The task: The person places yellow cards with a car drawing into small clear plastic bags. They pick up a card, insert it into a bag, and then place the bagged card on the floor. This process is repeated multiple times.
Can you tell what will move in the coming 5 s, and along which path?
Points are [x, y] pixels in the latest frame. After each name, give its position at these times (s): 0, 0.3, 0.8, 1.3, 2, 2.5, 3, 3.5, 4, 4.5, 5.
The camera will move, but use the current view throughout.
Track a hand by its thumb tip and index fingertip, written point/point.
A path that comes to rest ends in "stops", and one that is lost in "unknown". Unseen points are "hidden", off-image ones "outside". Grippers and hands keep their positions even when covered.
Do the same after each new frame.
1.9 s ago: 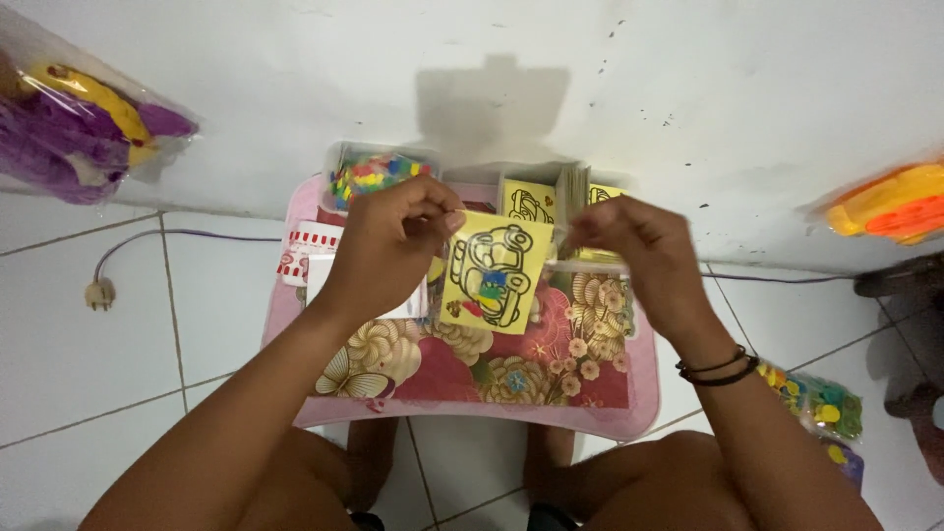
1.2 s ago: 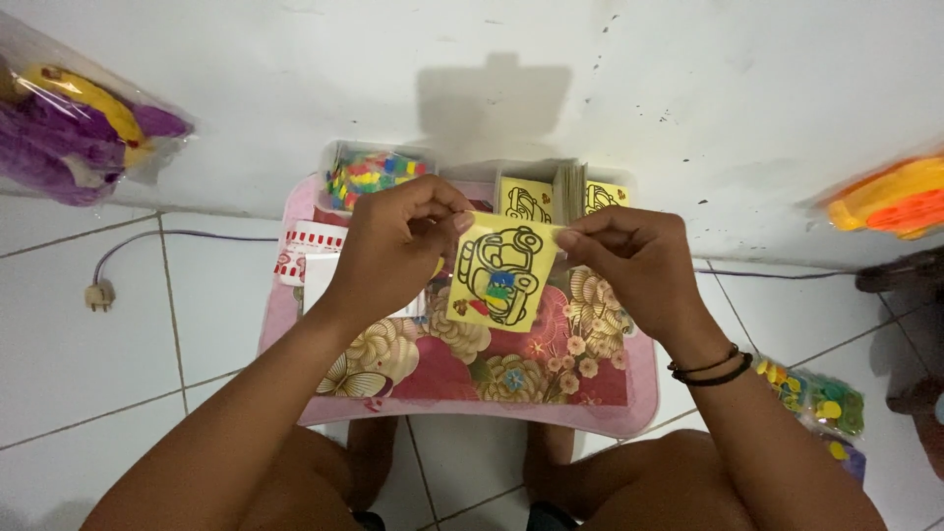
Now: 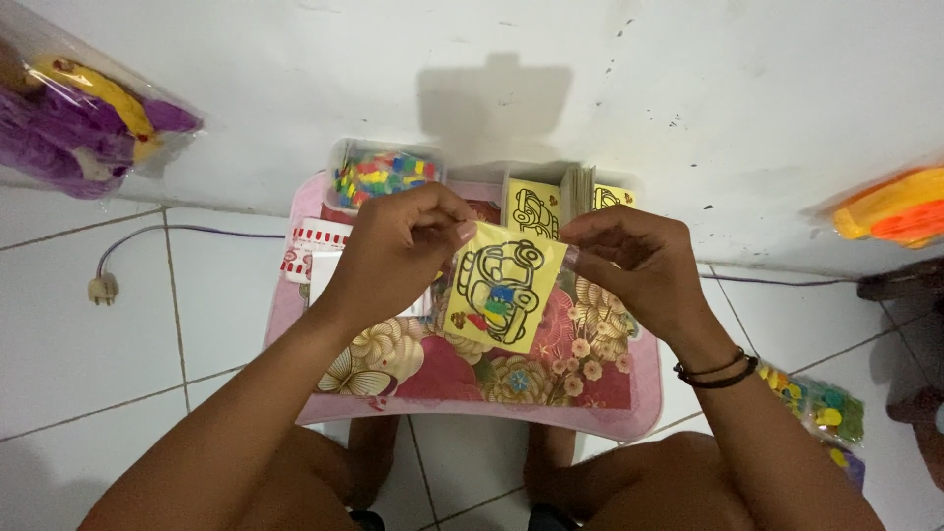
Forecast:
bagged yellow car card with colored pieces: [501, 288] [516, 287] [507, 280] [512, 278] [516, 269] [512, 267] [526, 264] [549, 271] [552, 273] [542, 270] [558, 267]
left hand: [459, 226]/[472, 220] [467, 234]/[479, 227] [457, 229]/[472, 224] [462, 229]/[479, 223] [464, 255]/[480, 208] [460, 252]/[477, 201] [472, 254]/[483, 204] [502, 264]/[514, 213] [508, 263]/[518, 215] [494, 259]/[507, 205] [488, 268]/[501, 211]
right hand: [567, 259]/[565, 229] [577, 244]/[578, 224] [567, 231]/[553, 204] [564, 229]/[557, 235] [562, 242]/[557, 250] [553, 255]/[553, 247] [565, 251]/[567, 244] [581, 251]/[589, 250] [588, 252]/[595, 250] [587, 260]/[581, 252] [603, 259]/[595, 253]

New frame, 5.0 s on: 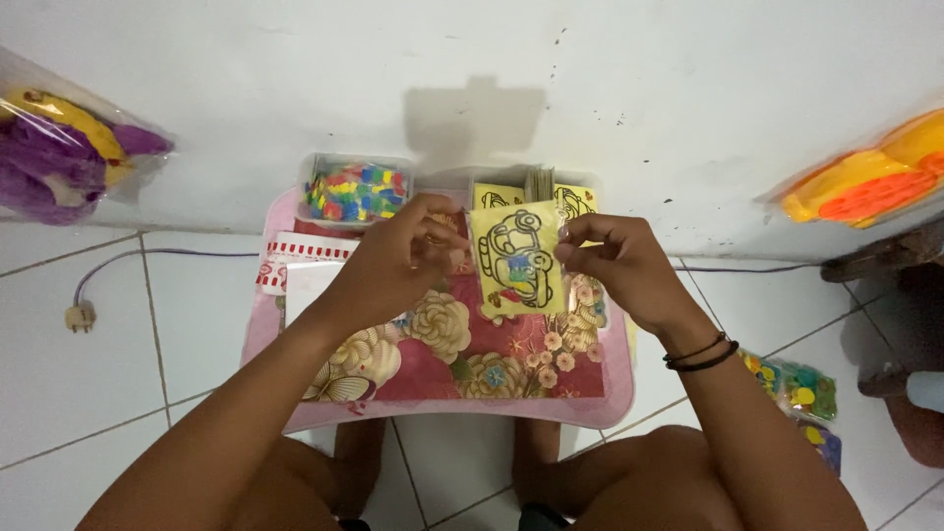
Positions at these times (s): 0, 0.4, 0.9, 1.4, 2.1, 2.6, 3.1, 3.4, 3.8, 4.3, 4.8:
bagged yellow car card with colored pieces: [516, 260] [624, 238] [769, 219] [686, 267] [660, 279] [635, 279] stops
left hand: [449, 263]/[460, 210] [500, 277]/[524, 235] [619, 297]/[640, 268] [650, 294]/[662, 274] [648, 295]/[667, 287] [652, 295]/[664, 291] [635, 279]/[646, 267] [547, 277]/[566, 263] [438, 262]/[443, 266] [406, 285]/[428, 274] [410, 278]/[440, 260]
right hand: [561, 251]/[554, 245] [631, 226]/[629, 231] [728, 228]/[725, 238] [686, 282]/[684, 284] [661, 299]/[665, 298] [655, 301]/[667, 290] [649, 267]/[643, 258] [575, 263]/[567, 259] [457, 309]/[452, 295] [439, 299]/[442, 288] [437, 288]/[435, 274]

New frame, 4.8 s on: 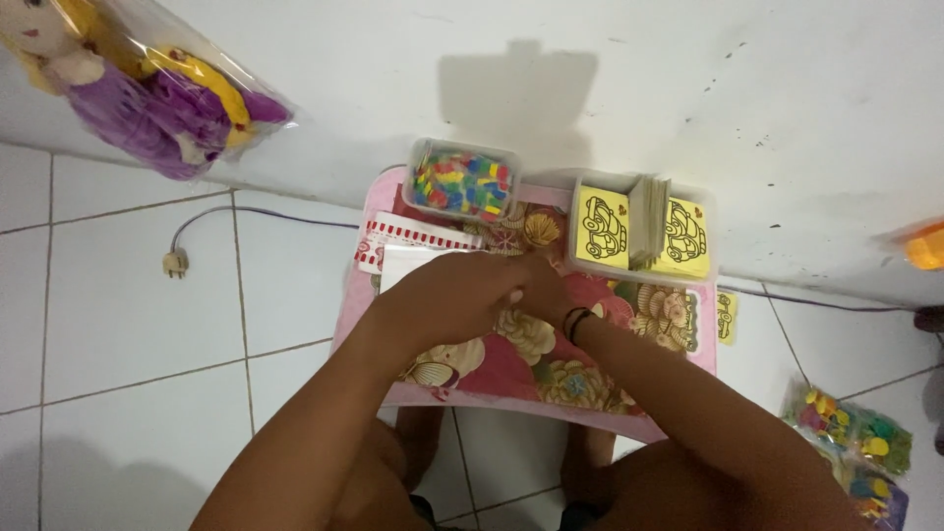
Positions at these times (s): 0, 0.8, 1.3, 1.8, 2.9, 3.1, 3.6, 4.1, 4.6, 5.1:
small clear plastic bag: hidden hidden [517, 279] [580, 273] [616, 263] [602, 269] [612, 260] [618, 260] [647, 265] [627, 270]
left hand: [509, 296]/[538, 279] [530, 300]/[546, 286] [513, 269]/[544, 247] [563, 272]/[575, 253] [610, 282]/[620, 274] [592, 267]/[596, 252] [588, 264]/[594, 258] [574, 264]/[579, 256] [638, 348]/[623, 288] [595, 281]/[599, 267]
right hand: [501, 288]/[499, 273] [514, 289]/[503, 273] [522, 256]/[531, 264] [642, 239]/[632, 253] [656, 257]/[652, 237] [668, 246]/[669, 233] [683, 248]/[697, 217] [692, 233]/[652, 229] [637, 244]/[611, 261] [638, 272]/[620, 277]

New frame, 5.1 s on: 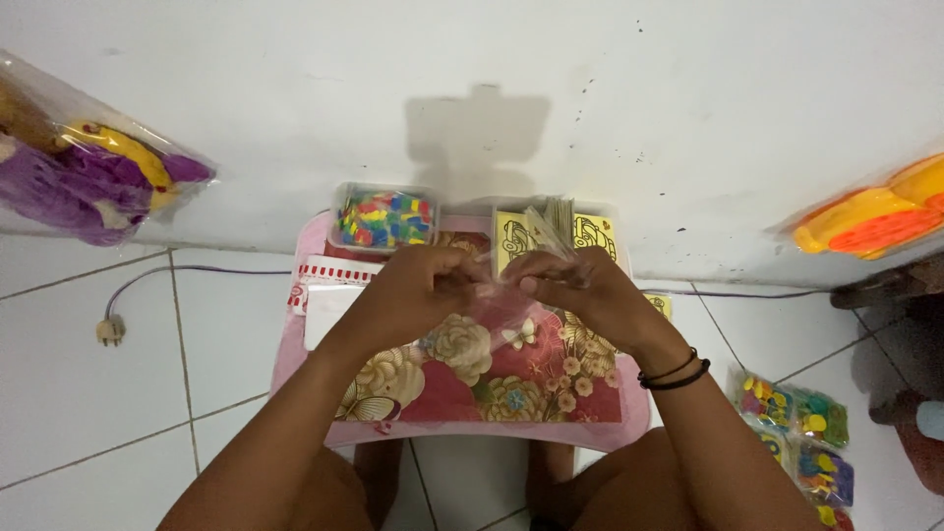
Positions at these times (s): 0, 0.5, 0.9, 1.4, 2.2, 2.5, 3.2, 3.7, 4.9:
small clear plastic bag: [512, 280] [488, 260] [480, 267] [467, 272] [451, 284] [453, 281] [474, 286] [468, 287] [458, 278]
yellow card with car drawing: hidden hidden hidden hidden hidden [554, 227] [575, 198] [590, 197] [562, 216]
left hand: [483, 294]/[491, 281] [461, 273]/[460, 266] [461, 274]/[467, 270] [448, 271]/[466, 269] [442, 277]/[456, 278] [442, 279]/[458, 277] [466, 284]/[477, 288] [463, 275]/[464, 274] [451, 263]/[462, 254]
right hand: [519, 281]/[506, 287] [574, 229]/[558, 234] [533, 268]/[539, 255] [518, 264]/[515, 263] [529, 247]/[526, 238] [553, 224]/[541, 223] [619, 216]/[625, 196] [634, 222]/[641, 206] [609, 230]/[619, 215]

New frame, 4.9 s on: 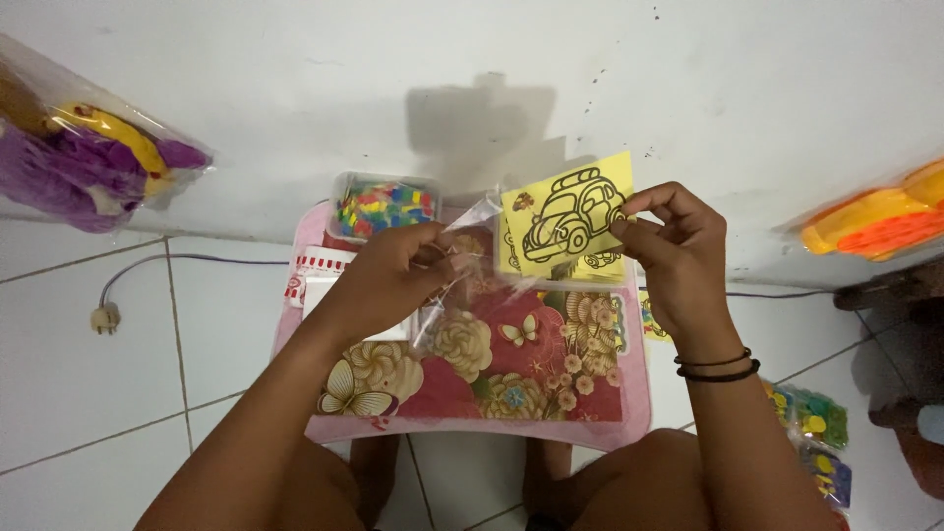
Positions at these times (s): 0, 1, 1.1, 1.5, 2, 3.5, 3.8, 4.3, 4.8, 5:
small clear plastic bag: [462, 274] [496, 270] [500, 276] [496, 275] [494, 286] [489, 300] [469, 296] [349, 280] [297, 301] [290, 300]
yellow card with car drawing: [569, 212] [504, 263] [500, 276] [493, 278] [490, 289] [484, 303] [464, 299] [341, 284] [290, 305] [283, 305]
left hand: [454, 259]/[465, 250] [468, 272]/[481, 273] [478, 277]/[493, 266] [486, 261]/[506, 244] [473, 276]/[494, 266] [480, 287]/[497, 274] [461, 286]/[482, 258] [328, 288]/[349, 266] [270, 311]/[302, 268] [266, 312]/[297, 262]
right hand: [618, 228]/[629, 213] [551, 252]/[551, 223] [560, 247]/[546, 236] [553, 256]/[541, 240] [522, 281]/[536, 279] [512, 283]/[525, 293] [522, 278]/[531, 287] [523, 275]/[531, 271] [450, 292]/[437, 276] [439, 273]/[424, 259]

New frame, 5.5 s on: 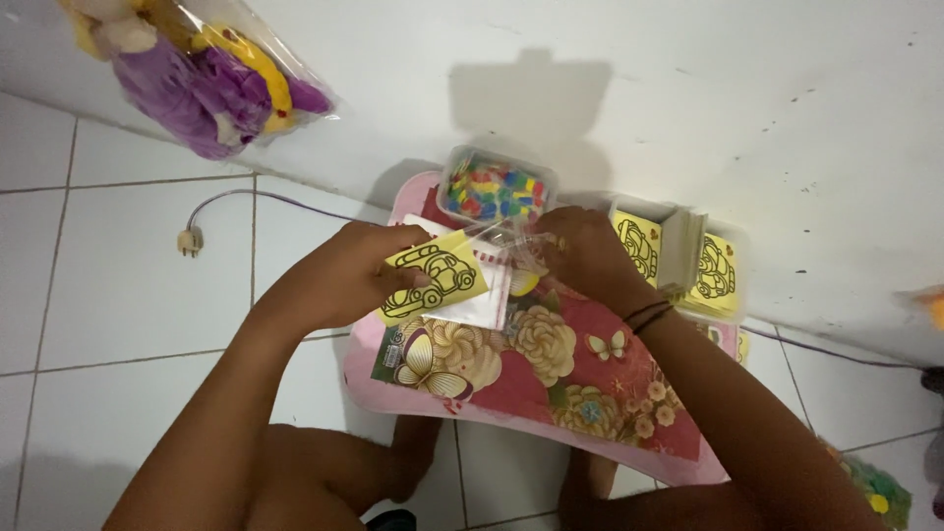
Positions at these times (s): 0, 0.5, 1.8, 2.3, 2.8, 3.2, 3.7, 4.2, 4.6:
small clear plastic bag: [438, 274] [521, 290] [624, 335] [614, 357] [623, 347] [625, 346] [631, 352] [624, 348] [616, 345]
yellow card with car drawing: [431, 277] [513, 294] [619, 336] [604, 356] [617, 348] [617, 346] [624, 352] [617, 348] [609, 346]
small bunch of colored pieces: hidden [647, 238] [649, 310] [633, 340] [630, 326] [625, 321] [622, 324] [610, 319] [603, 316]
left hand: [410, 277]/[439, 253] [508, 289]/[535, 266] [626, 313]/[641, 299] [640, 346]/[668, 315] [635, 351]/[646, 306] [627, 338]/[637, 304] [634, 346]/[644, 322] [625, 340]/[631, 309] [614, 338]/[621, 309]
right hand: [543, 246]/[534, 233] [652, 237]/[680, 203] [673, 324]/[692, 295] [649, 353]/[627, 320] [647, 334]/[666, 338] [657, 323]/[651, 317] [654, 328]/[639, 305] [640, 328]/[639, 319] [627, 324]/[629, 319]

